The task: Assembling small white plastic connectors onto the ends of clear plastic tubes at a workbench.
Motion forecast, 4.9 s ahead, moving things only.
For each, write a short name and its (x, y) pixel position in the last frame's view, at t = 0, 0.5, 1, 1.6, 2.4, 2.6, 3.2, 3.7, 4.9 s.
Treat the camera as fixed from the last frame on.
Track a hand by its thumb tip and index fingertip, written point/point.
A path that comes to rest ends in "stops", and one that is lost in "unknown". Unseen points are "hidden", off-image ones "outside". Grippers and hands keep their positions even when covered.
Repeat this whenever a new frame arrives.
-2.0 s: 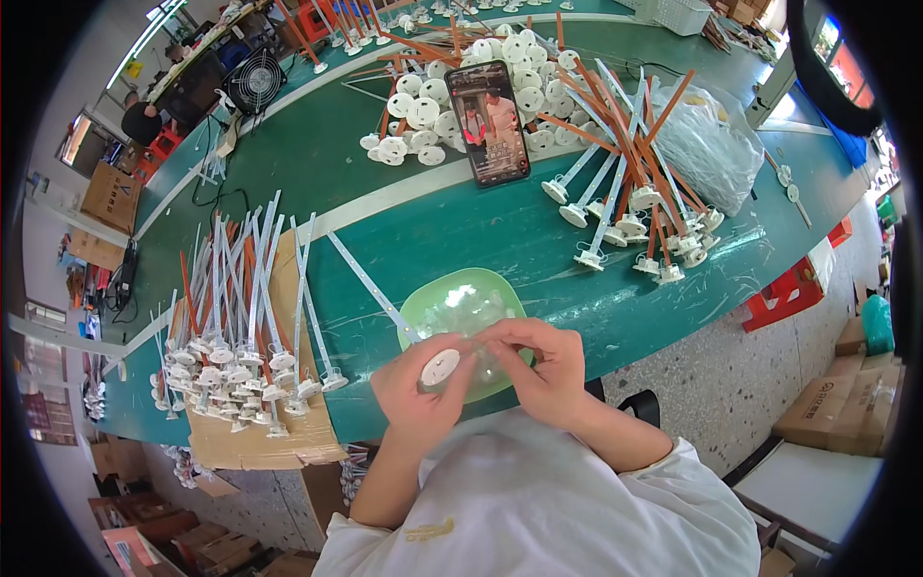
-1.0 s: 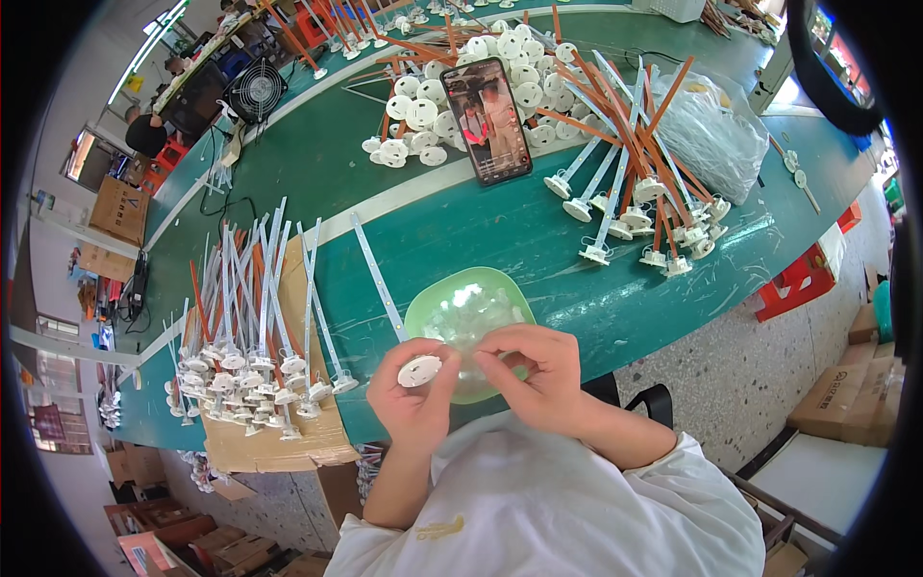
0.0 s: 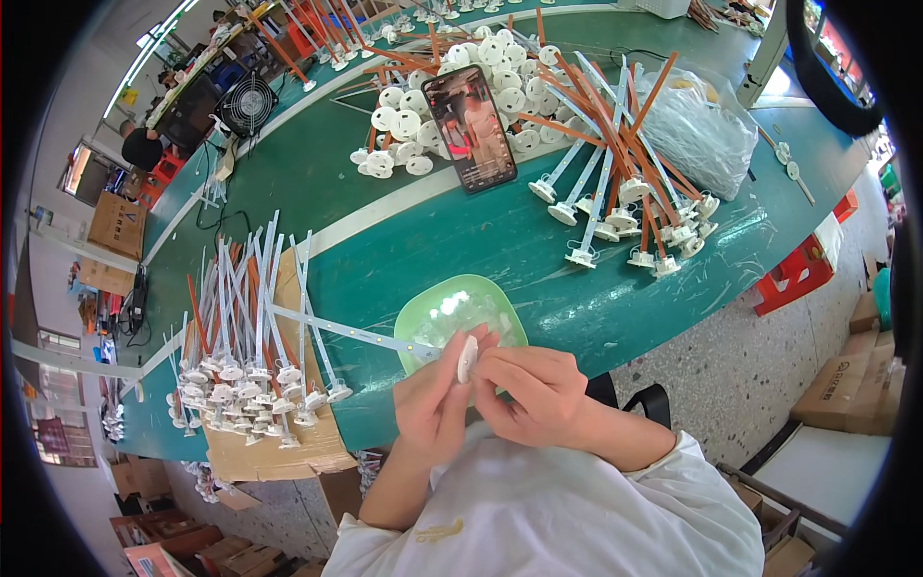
LED strip with round white base: (372, 339) (319, 309) (332, 305) (327, 320) stops
LED strip with round white base: hidden (608, 119) (605, 121) (537, 243) (376, 292) (384, 294) (414, 321) (261, 329) (302, 355)
left hand: (464, 377)/(465, 324) (375, 367)/(374, 332) (374, 374)/(375, 363) (477, 397)/(481, 361) (463, 413)/(466, 372) (460, 408)/(463, 369) (472, 431)/(469, 391) (285, 431)/(262, 383) (351, 412)/(331, 375)
right hand: (491, 374)/(485, 369) (589, 300)/(583, 293) (652, 202)/(650, 176) (577, 355)/(579, 348) (470, 408)/(467, 393) (472, 404)/(462, 389) (469, 401)/(469, 388) (751, 316)/(745, 290) unknown

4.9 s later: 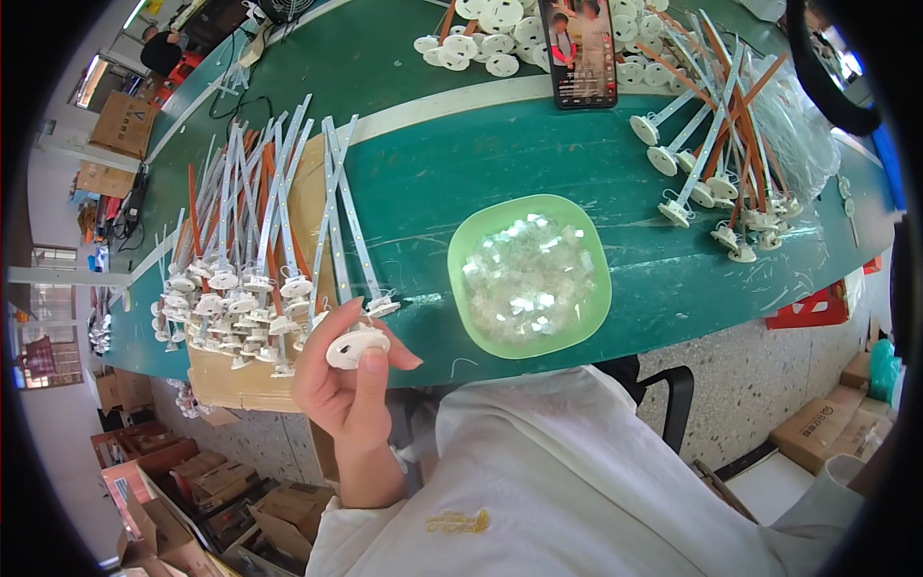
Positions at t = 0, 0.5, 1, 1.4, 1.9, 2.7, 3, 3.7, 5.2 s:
LED strip with round white base: (319, 267) (371, 266) (404, 232) (412, 225) (416, 232) (467, 230) (457, 245) (384, 217) (357, 228)
left hand: (375, 352)/(354, 298) (453, 356)/(443, 318) (486, 323)/(480, 276) (500, 323)/(491, 272) (505, 332)/(482, 282) (526, 354)/(526, 285) (514, 343)/(527, 272) (436, 308)/(440, 261) (535, 361)/(561, 339)

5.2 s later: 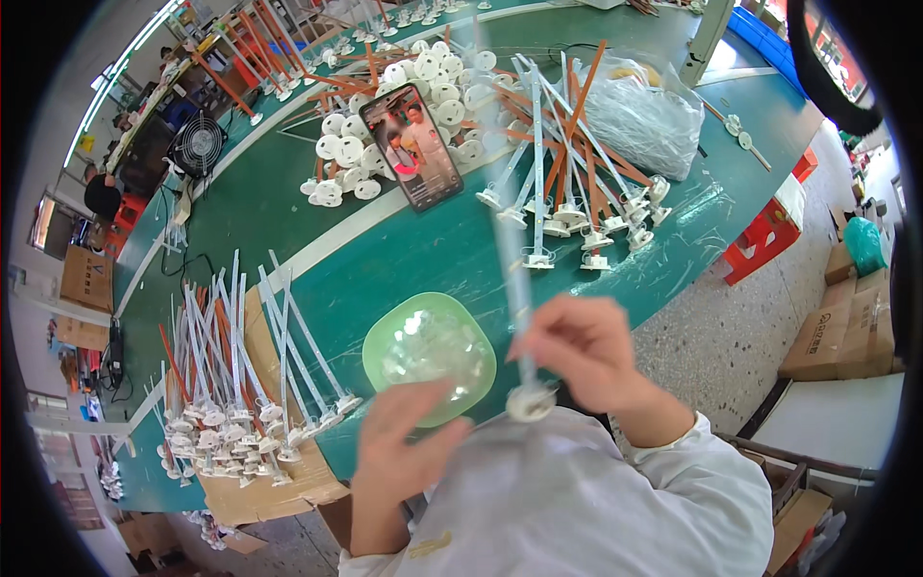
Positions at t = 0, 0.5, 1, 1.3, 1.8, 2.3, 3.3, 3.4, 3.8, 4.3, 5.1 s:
LED strip with round white base: (511, 245) (337, 351) (359, 337) (340, 342) (337, 349) (337, 351) (321, 342) (321, 342) (318, 342) (337, 358) (346, 346)
left hand: (450, 421)/(456, 400) (441, 418)/(432, 383) (444, 426)/(450, 391) (446, 423)/(441, 387) (433, 419)/(424, 385) (426, 405)/(417, 377) (420, 378)/(400, 354) (420, 378)/(400, 354) (422, 378)/(394, 345) (434, 375)/(399, 321) (449, 383)/(429, 330)
right hand: (537, 333)/(531, 335) (448, 424)/(440, 409) (465, 423)/(451, 409) (456, 423)/(439, 410) (440, 417)/(429, 402) (467, 386)/(453, 377) (449, 373)/(433, 360) (449, 372)/(432, 357) (454, 369)/(437, 359) (438, 387)/(432, 376) (463, 395)/(451, 385)

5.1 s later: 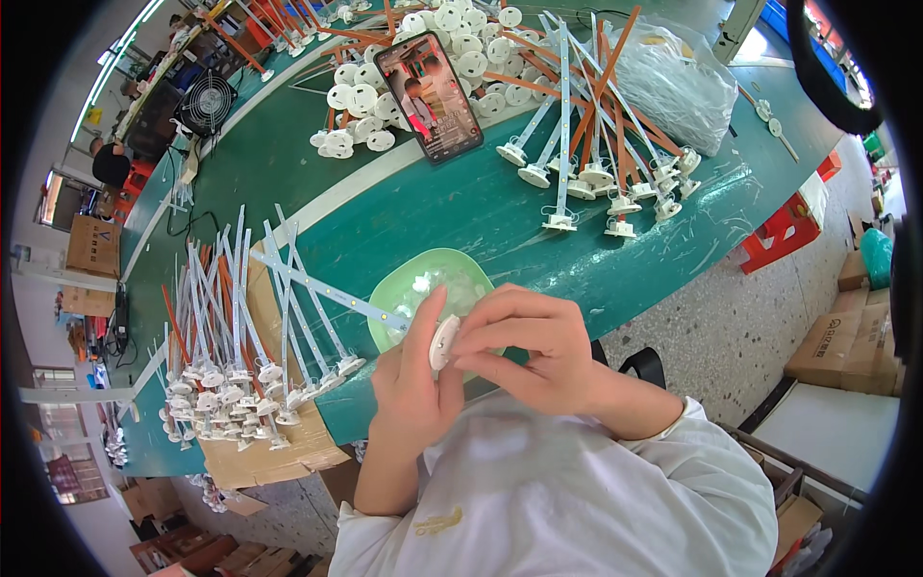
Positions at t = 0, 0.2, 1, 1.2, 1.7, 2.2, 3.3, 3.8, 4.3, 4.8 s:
LED strip with round white base: (349, 301) (360, 305) (320, 318) (303, 304) (292, 297) stops
LED strip with round white base: (564, 127) (564, 127) (564, 127) (564, 127) (567, 129) (585, 191) (346, 291) (237, 364) (227, 368) (241, 350)
left hand: (459, 347)/(440, 288) (465, 347)/(450, 288) (398, 356)/(390, 311) (369, 355)/(368, 314) (330, 365)/(331, 338) (350, 370)/(320, 331) (438, 416)/(435, 373) (309, 435)/(308, 389) (311, 430)/(307, 384) (329, 422)/(310, 377)
right hand: (474, 361)/(461, 350) (479, 352)/(476, 344) (546, 301)/(540, 282) (581, 246)/(580, 227) (569, 234)/(564, 213) (574, 296)/(602, 266) (475, 404)/(451, 404) (430, 409)/(417, 398) (541, 349)/(537, 349) (537, 322)/(519, 308)

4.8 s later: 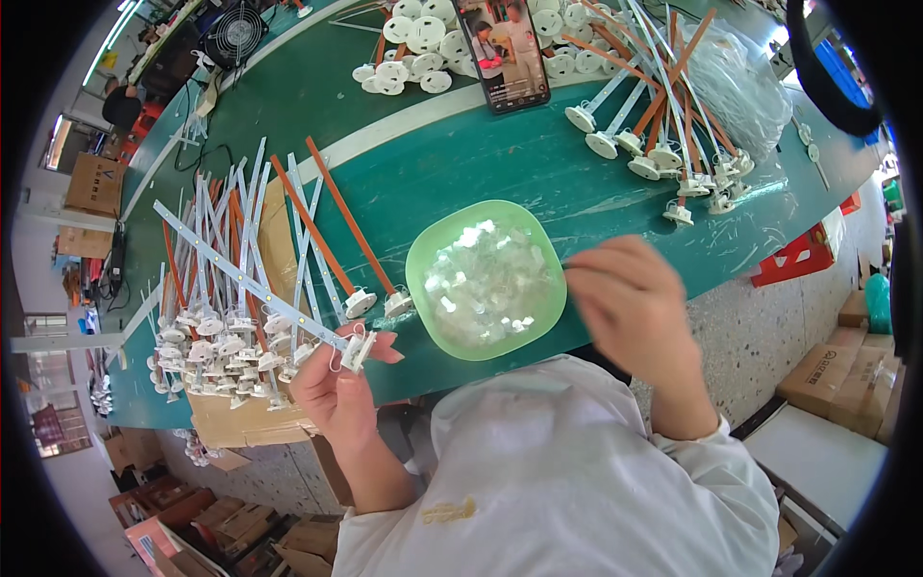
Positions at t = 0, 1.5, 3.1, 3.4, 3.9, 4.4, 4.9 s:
LED strip with round white base: (257, 290) (351, 362) (388, 387) (392, 386) (397, 364) (410, 356) (397, 379)
left hand: (351, 385)/(333, 330) (498, 384)/(476, 300) (504, 403)/(481, 329) (511, 411)/(493, 334) (508, 415)/(502, 342) (499, 427)/(508, 349) (505, 436)/(499, 352)
right hand: (594, 295)/(582, 276) (544, 366)/(540, 354) (543, 381)/(542, 372) (540, 391)/(536, 376) (534, 400)/(530, 390) (543, 393)/(531, 398) (541, 397)/(540, 396)

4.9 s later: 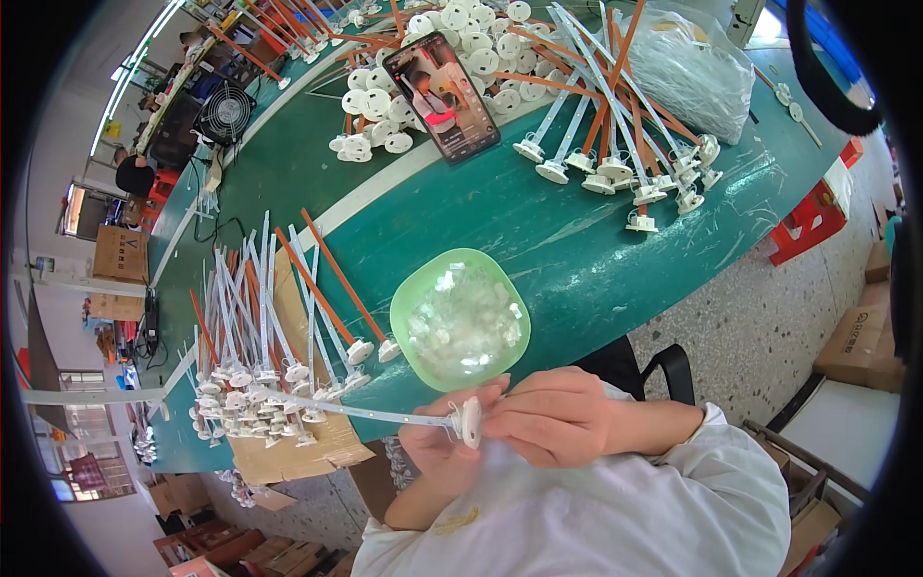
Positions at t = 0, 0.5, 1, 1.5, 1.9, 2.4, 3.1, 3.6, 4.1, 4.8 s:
LED strip with round white base: (366, 413) (358, 404) (357, 394) (313, 316) (314, 290) (330, 280) stops
LED strip with round white base: (614, 104) (614, 104) (614, 104) (614, 104) (613, 98) (582, 137) (367, 313) (293, 360) (306, 350) (292, 341)
left hand: (470, 457)/(467, 384) (462, 451)/(450, 389) (465, 441)/(477, 384) (408, 378)/(418, 355) (367, 343)/(347, 346) (368, 332)/(331, 316) (461, 427)/(471, 398) (420, 411)/(408, 363) (419, 407)/(411, 357) (428, 388)/(407, 325)
right hand: (504, 422)/(494, 421) (498, 410)/(488, 408) (495, 414)/(492, 411) (510, 376)/(504, 373) (659, 207)/(661, 180) (627, 281)/(624, 257) (501, 404)/(463, 400) (477, 355)/(461, 339) (480, 353)/(462, 345) (454, 388)/(444, 382)

